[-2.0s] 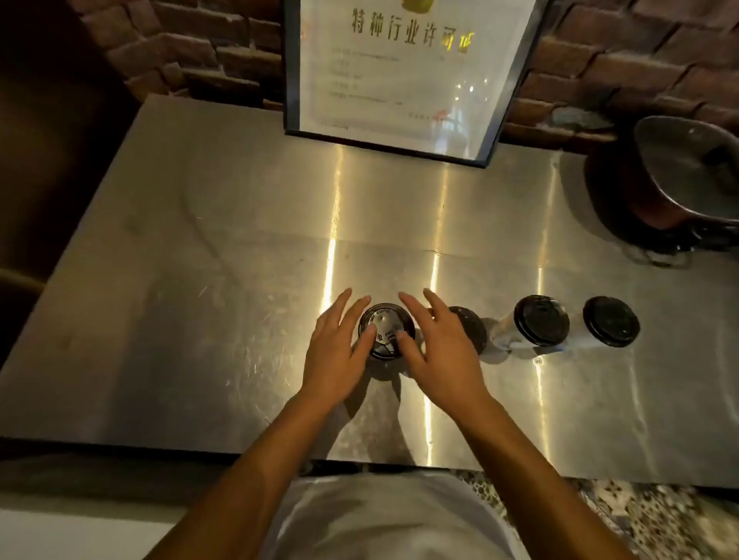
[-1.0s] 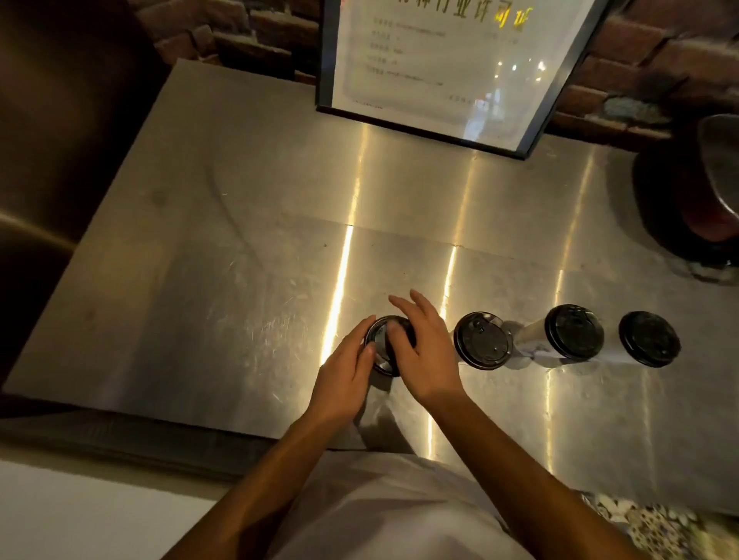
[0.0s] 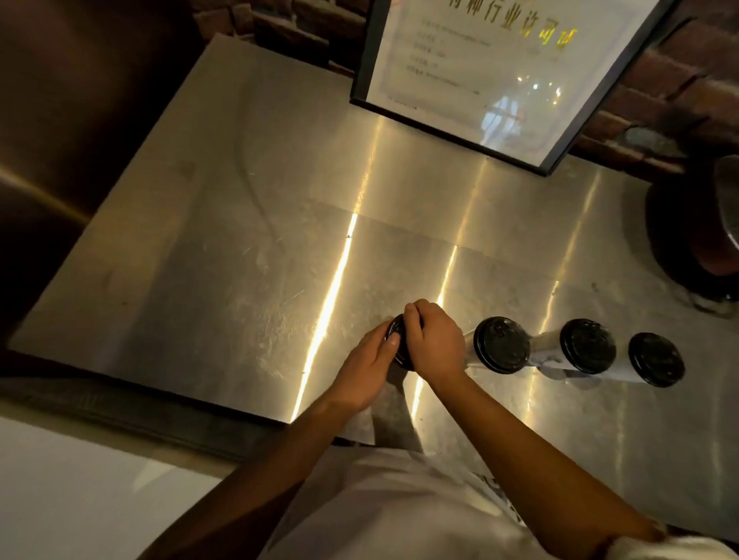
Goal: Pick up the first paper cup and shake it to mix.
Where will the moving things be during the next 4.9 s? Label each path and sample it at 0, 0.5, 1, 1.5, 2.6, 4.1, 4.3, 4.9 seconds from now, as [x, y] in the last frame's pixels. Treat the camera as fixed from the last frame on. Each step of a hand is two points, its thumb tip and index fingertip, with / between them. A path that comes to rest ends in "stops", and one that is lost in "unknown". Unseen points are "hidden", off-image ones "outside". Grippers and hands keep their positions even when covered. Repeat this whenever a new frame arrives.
white paper cup with black lid: [400, 345] [406, 345] [430, 336] [499, 358] [657, 472] [651, 457] [643, 457] [667, 454]
left hand: [400, 329]/[402, 315] [395, 332]/[402, 318] [386, 310]/[398, 298] [469, 320]/[447, 298] [613, 425]/[594, 412] [639, 447]/[631, 410] [617, 412]/[615, 399] [660, 444]/[648, 408]
right hand: [412, 304]/[407, 323] [401, 307]/[412, 309] [463, 302]/[452, 303] [553, 335]/[519, 305] [691, 425]/[670, 387] [671, 394]/[638, 381] [676, 401]/[667, 390] [684, 385]/[638, 368]

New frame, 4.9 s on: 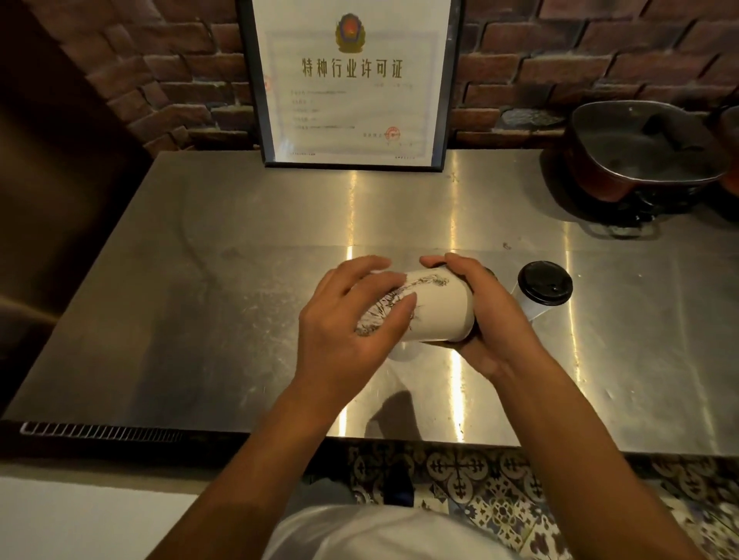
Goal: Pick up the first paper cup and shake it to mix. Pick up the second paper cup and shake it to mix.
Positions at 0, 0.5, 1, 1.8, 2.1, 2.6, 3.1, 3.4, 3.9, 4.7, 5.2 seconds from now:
white paper cup with black lid: [418, 306] [400, 299] [399, 304] [395, 316] [395, 321] [409, 305] [403, 314] [396, 314] [307, 298] [297, 290] [295, 289]
left hand: [404, 298]/[397, 277] [374, 269]/[374, 271] [359, 269]/[368, 270] [344, 285]/[364, 292] [356, 293]/[369, 302] [372, 296]/[358, 273] [385, 296]/[380, 277] [375, 309]/[372, 270] [286, 290]/[280, 262] [273, 274]/[281, 260] [281, 267]/[271, 248]
right hand: [442, 257]/[422, 261] [445, 267]/[440, 245] [447, 261]/[436, 246] [425, 294]/[423, 265] [407, 314]/[406, 279] [410, 311]/[442, 260] [429, 312]/[442, 271] [419, 311]/[422, 276] [319, 295]/[317, 267] [290, 277]/[296, 256] [299, 268]/[307, 244]

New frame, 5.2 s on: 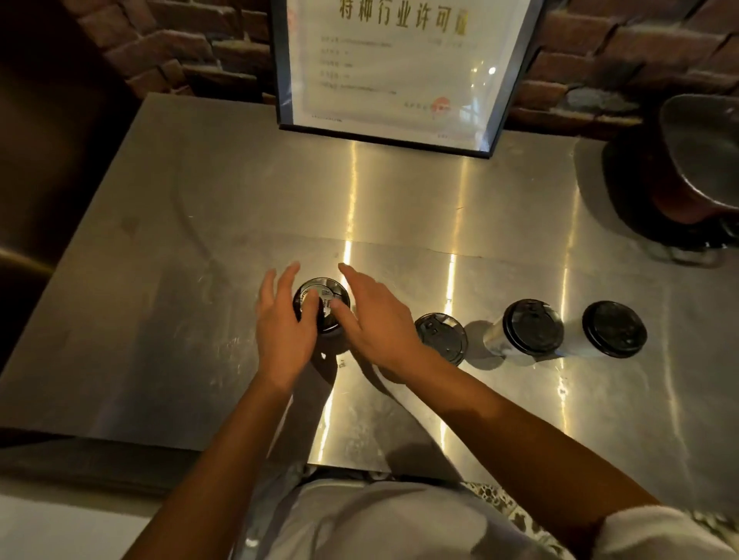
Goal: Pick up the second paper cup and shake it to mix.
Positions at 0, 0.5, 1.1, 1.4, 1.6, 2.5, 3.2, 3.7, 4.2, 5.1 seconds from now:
white paper cup with black lid: [440, 339] [433, 342] [430, 348] [435, 378] [434, 381] [432, 392] [443, 386] [495, 337] [531, 349] [439, 348]
left hand: [310, 289]/[298, 261] [434, 333]/[435, 304] [424, 339]/[423, 312] [420, 365]/[430, 341] [425, 370]/[428, 345] [430, 375]/[432, 361] [426, 379]/[445, 365] [483, 309]/[474, 295] [590, 399]/[539, 330] [407, 322]/[407, 329]
right hand: [335, 297]/[343, 262] [467, 326]/[464, 298] [457, 344]/[454, 320] [465, 375]/[462, 349] [467, 374]/[466, 348] [438, 357]/[435, 368] [440, 362]/[441, 354] [610, 309]/[568, 316] [612, 306]/[552, 306] [511, 352]/[504, 315]

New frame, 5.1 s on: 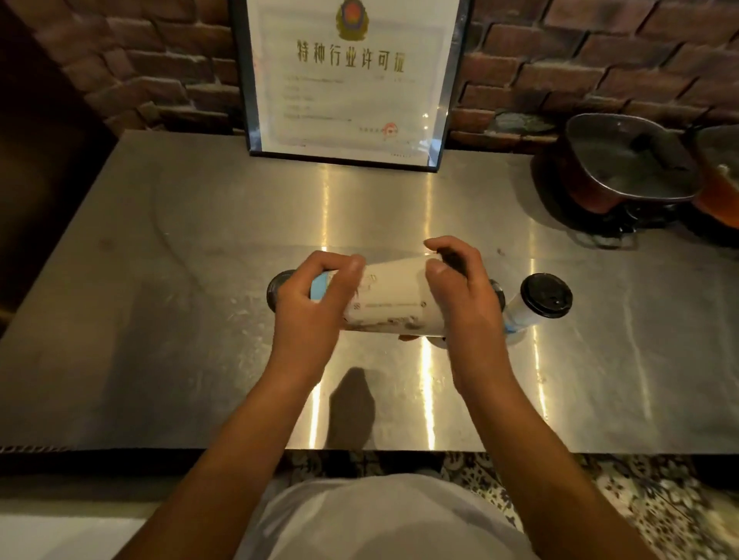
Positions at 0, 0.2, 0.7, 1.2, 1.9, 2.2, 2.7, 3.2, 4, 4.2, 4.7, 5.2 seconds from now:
white paper cup with black lid: [390, 297] [388, 302] [407, 317] [416, 315] [411, 320] [424, 323] [408, 320] [412, 326] [413, 325] [404, 332] [393, 322] [386, 318]
left hand: [356, 259]/[357, 266] [354, 259]/[364, 271] [399, 301]/[386, 283] [404, 290]/[391, 283] [377, 274]/[393, 285] [411, 315]/[409, 295] [368, 279]/[395, 297] [370, 293]/[394, 295] [419, 316]/[404, 294] [432, 323]/[413, 301] [388, 291]/[365, 257] [383, 305]/[379, 276]
right hand: [431, 265]/[428, 244] [422, 290]/[426, 240] [456, 277]/[434, 269] [478, 287]/[464, 258] [469, 328]/[468, 268] [473, 285]/[438, 285] [462, 313]/[464, 267] [476, 287]/[451, 277] [404, 339]/[435, 270] [384, 363]/[411, 274] [422, 322]/[425, 281] [408, 311]/[404, 289]

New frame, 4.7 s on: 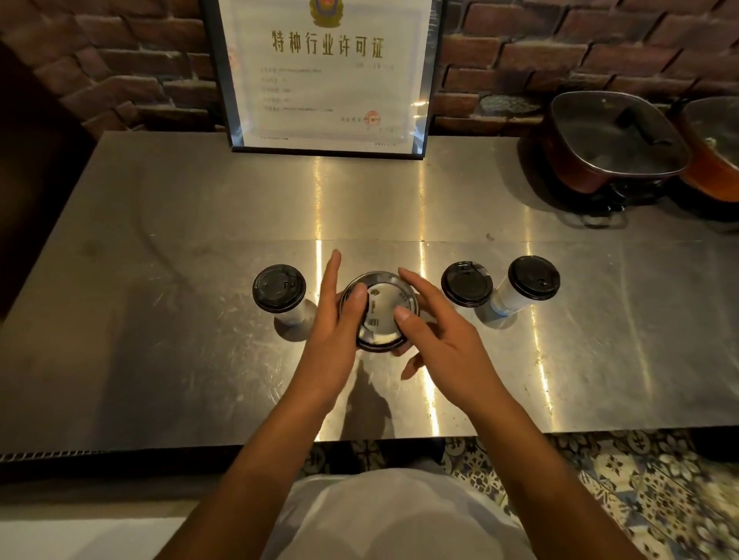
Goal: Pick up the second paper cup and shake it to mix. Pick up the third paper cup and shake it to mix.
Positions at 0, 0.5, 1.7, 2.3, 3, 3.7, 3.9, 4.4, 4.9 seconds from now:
white paper cup with black lid: [379, 312] [375, 307] [357, 292] stops
white paper cup with black lid: [464, 288] [464, 288] [464, 288] [464, 288] [498, 276] [498, 296] [492, 313] [474, 313] [460, 318]
left hand: [364, 279]/[342, 247] [366, 295]/[361, 266] [350, 295]/[343, 265] [436, 277]/[428, 243] [467, 287]/[454, 265] [458, 305]/[457, 282] [451, 325]/[452, 301] [454, 322]/[449, 297] [449, 322]/[441, 299]
right hand: [401, 309]/[404, 268] [393, 300]/[388, 277] [403, 275]/[404, 257] [475, 287]/[484, 255] [480, 291]/[478, 270] [479, 319]/[474, 284] [474, 339]/[469, 303] [466, 289]/[452, 303] [462, 290]/[455, 306]

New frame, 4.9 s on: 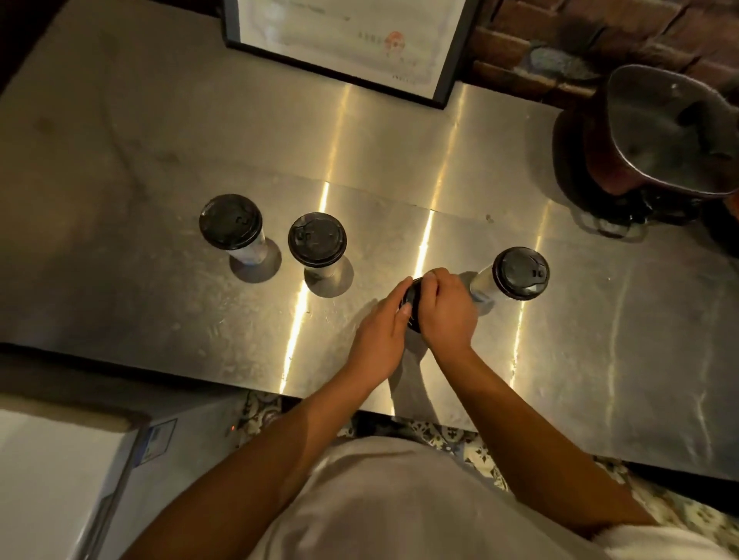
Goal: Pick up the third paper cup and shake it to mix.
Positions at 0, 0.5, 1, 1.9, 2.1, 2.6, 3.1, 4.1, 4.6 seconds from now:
white paper cup with black lid: [412, 306] [427, 311] [471, 274] [412, 273] [399, 255] [397, 235] [397, 266] [388, 271] [391, 271]
left hand: [407, 303]/[408, 277] [403, 303]/[416, 286] [424, 241]/[425, 230] [407, 262]/[397, 226] [376, 209]/[375, 197] [352, 177]/[369, 183] [374, 223]/[392, 256] [343, 221]/[360, 236] [361, 212]/[371, 219]
right hand: [433, 272]/[423, 287] [425, 277]/[426, 279] [535, 240]/[488, 243] [459, 229]/[428, 228] [446, 215]/[421, 211] [453, 209]/[445, 176] [420, 256]/[425, 203] [416, 260]/[428, 211] [447, 246]/[438, 226]

